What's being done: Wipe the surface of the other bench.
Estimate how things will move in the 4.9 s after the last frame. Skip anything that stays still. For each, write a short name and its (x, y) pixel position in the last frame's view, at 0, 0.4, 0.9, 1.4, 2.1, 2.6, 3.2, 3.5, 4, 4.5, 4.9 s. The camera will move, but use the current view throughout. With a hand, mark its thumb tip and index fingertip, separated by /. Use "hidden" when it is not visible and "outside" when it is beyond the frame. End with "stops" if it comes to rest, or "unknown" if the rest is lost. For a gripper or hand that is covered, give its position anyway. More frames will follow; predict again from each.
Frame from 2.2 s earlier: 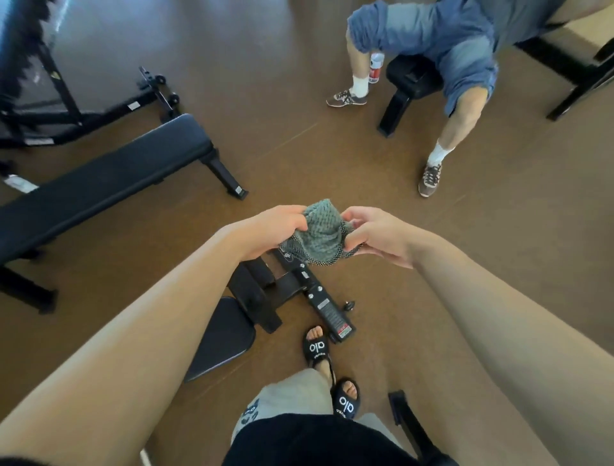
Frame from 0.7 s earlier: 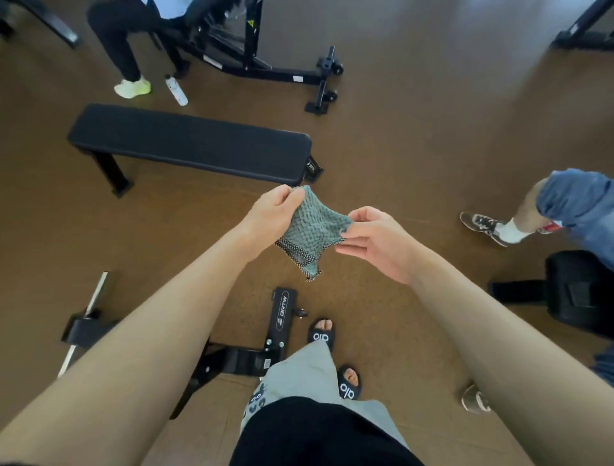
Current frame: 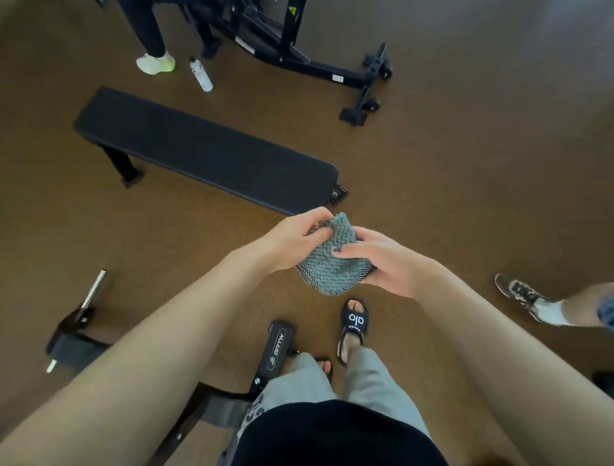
gray-green cleaning cloth: (333, 258) (333, 187) (308, 189) (308, 179) (320, 174) (324, 174) (319, 183) (300, 196) (292, 190) (286, 167) (321, 164)
left hand: (330, 226)/(337, 227) (295, 185)/(294, 174) (286, 193)/(285, 189) (284, 192)/(285, 192) (283, 195)/(285, 192) (283, 196)/(284, 194) (281, 192)/(281, 191) (274, 186)/(275, 184) (272, 184)/(275, 184) (267, 185)/(269, 186) (268, 186)/(270, 187)
right hand: (334, 253)/(324, 238) (338, 184)/(331, 176) (298, 207)/(301, 196) (301, 187)/(299, 174) (312, 181)/(312, 168) (316, 179)/(318, 167) (311, 186)/(318, 175) (291, 199)/(296, 187) (284, 193)/(288, 180) (280, 173)/(280, 161) (320, 163)/(324, 156)

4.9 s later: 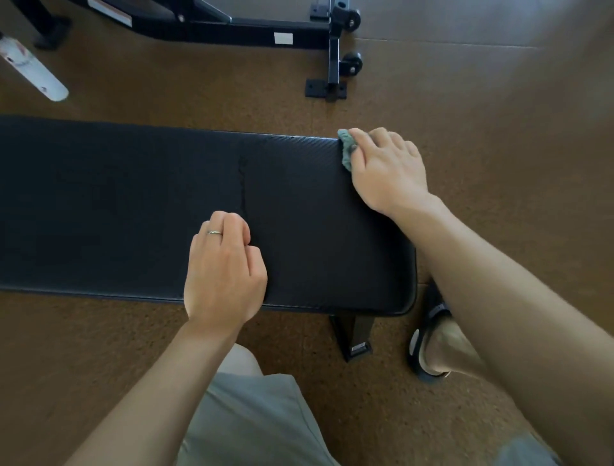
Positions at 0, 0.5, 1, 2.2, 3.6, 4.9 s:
gray-green cleaning cloth: (357, 150) (388, 192) (345, 265) (321, 267) (183, 177) (251, 145)
left hand: (240, 248)/(246, 248) (243, 247)/(248, 247) (241, 242)/(248, 242) (164, 232)/(177, 226) (125, 237)/(135, 233) (134, 237)/(139, 235)
right hand: (360, 147)/(356, 129) (378, 203)/(392, 171) (318, 294)/(317, 248) (331, 306)/(298, 272) (175, 200)/(158, 170) (219, 163)/(222, 133)

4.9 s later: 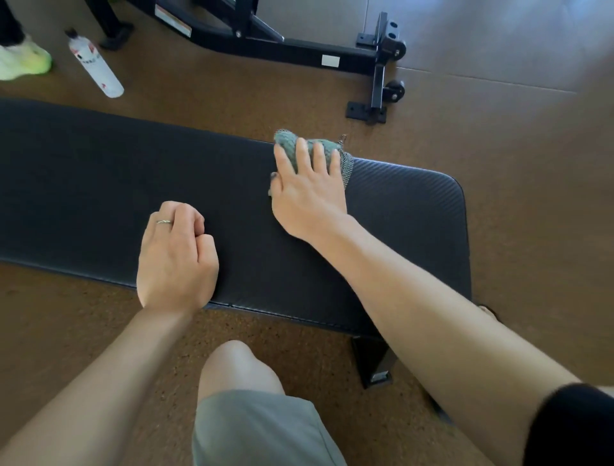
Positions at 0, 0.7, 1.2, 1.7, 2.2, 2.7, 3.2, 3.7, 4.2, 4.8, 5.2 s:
gray-green cleaning cloth: (311, 161) (309, 247) (406, 257) (385, 192) (311, 162) (251, 177) (241, 249) (235, 267) (264, 279) (245, 268) (217, 187)
left hand: (192, 239)/(198, 237) (193, 237)/(198, 238) (196, 237)/(198, 239) (192, 232)/(198, 235) (188, 234)/(195, 235) (189, 241)/(194, 235) (93, 244)/(103, 224) (93, 242)/(103, 224) (87, 238)/(102, 225) (120, 231)/(121, 221) (146, 240)/(148, 224)
right hand: (279, 176)/(283, 147) (287, 271)/(285, 226) (377, 268)/(381, 225) (360, 201)/(361, 166) (296, 173)/(287, 142) (241, 198)/(220, 171) (236, 285)/(211, 250) (267, 310)/(209, 284) (295, 318)/(233, 298) (240, 308)/(214, 271) (201, 213)/(188, 178)

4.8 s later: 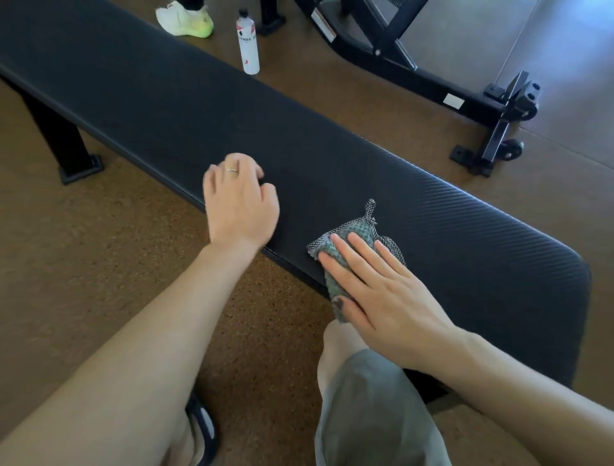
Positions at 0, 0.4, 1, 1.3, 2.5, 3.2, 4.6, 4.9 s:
gray-green cleaning cloth: (355, 261) (347, 181) (386, 163) (425, 180) (316, 227) (238, 192) (221, 144) (198, 114)
left hand: (257, 188)/(258, 180) (274, 203)/(279, 190) (274, 205)/(279, 193) (273, 205)/(278, 194) (199, 162)/(204, 154) (197, 153)/(206, 153) (159, 130)/(162, 126) (160, 130)/(162, 126)
right hand: (339, 295)/(324, 253) (327, 198)/(325, 164) (383, 174)/(380, 147) (409, 185)/(416, 157) (293, 242)/(297, 202) (220, 217)/(219, 178) (201, 166)/(196, 139) (181, 125)/(175, 102)

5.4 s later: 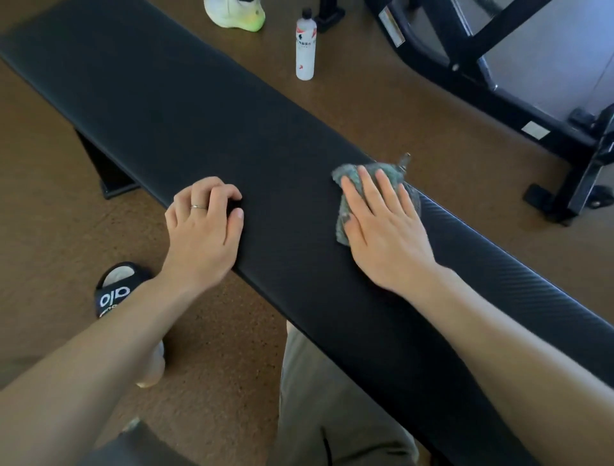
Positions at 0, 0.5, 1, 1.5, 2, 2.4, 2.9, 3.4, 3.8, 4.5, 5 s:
gray-green cleaning cloth: (374, 199) (412, 203) (336, 180) (289, 152) (245, 153) (250, 235) (223, 212) (167, 159) (178, 151) (192, 86) (199, 77)
left hand: (236, 209)/(236, 198) (234, 211)/(235, 200) (234, 210)/(236, 198) (187, 176)/(187, 163) (158, 146)/(163, 142) (160, 145)/(166, 139) (133, 113)/(138, 114) (132, 114)/(134, 113) (131, 115)/(134, 116) (130, 112)/(131, 118) (129, 111)/(130, 119)
right hand: (351, 211)/(350, 175) (404, 213)/(409, 181) (314, 201)/(315, 160) (262, 167)/(267, 131) (212, 157)/(230, 122) (254, 284)/(224, 226) (222, 253)/(197, 201) (141, 181)/(154, 144) (150, 162)/(164, 129) (174, 91)/(179, 62) (175, 82)/(183, 55)

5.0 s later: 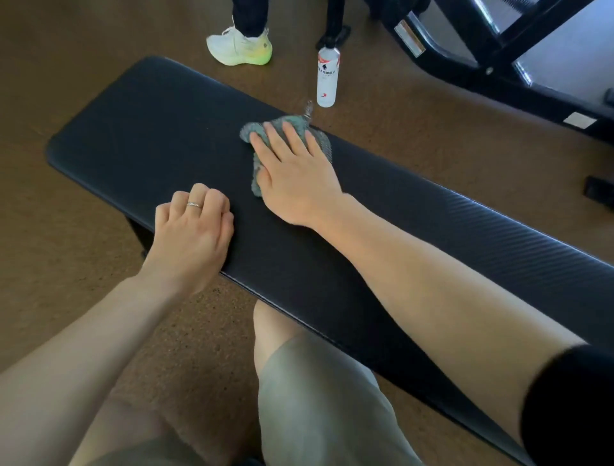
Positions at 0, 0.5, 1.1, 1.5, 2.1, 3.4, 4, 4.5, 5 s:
gray-green cleaning cloth: (286, 154) (368, 167) (346, 156) (279, 170) (235, 238) (198, 211) (153, 189) (192, 218) (145, 190)
left hand: (224, 210)/(220, 216) (224, 210)/(220, 216) (224, 208)/(222, 216) (160, 211)/(158, 192) (157, 209)/(155, 177) (61, 167)/(58, 165) (76, 176)/(136, 184) (72, 170)/(124, 181) (79, 169)/(131, 179)
right hand: (265, 166)/(263, 131) (350, 170)/(359, 136) (322, 169)/(323, 135) (256, 191)/(253, 156) (222, 279)/(210, 235) (196, 256)/(162, 210) (161, 225)/(125, 185) (186, 251)/(180, 210) (149, 225)/(128, 187)

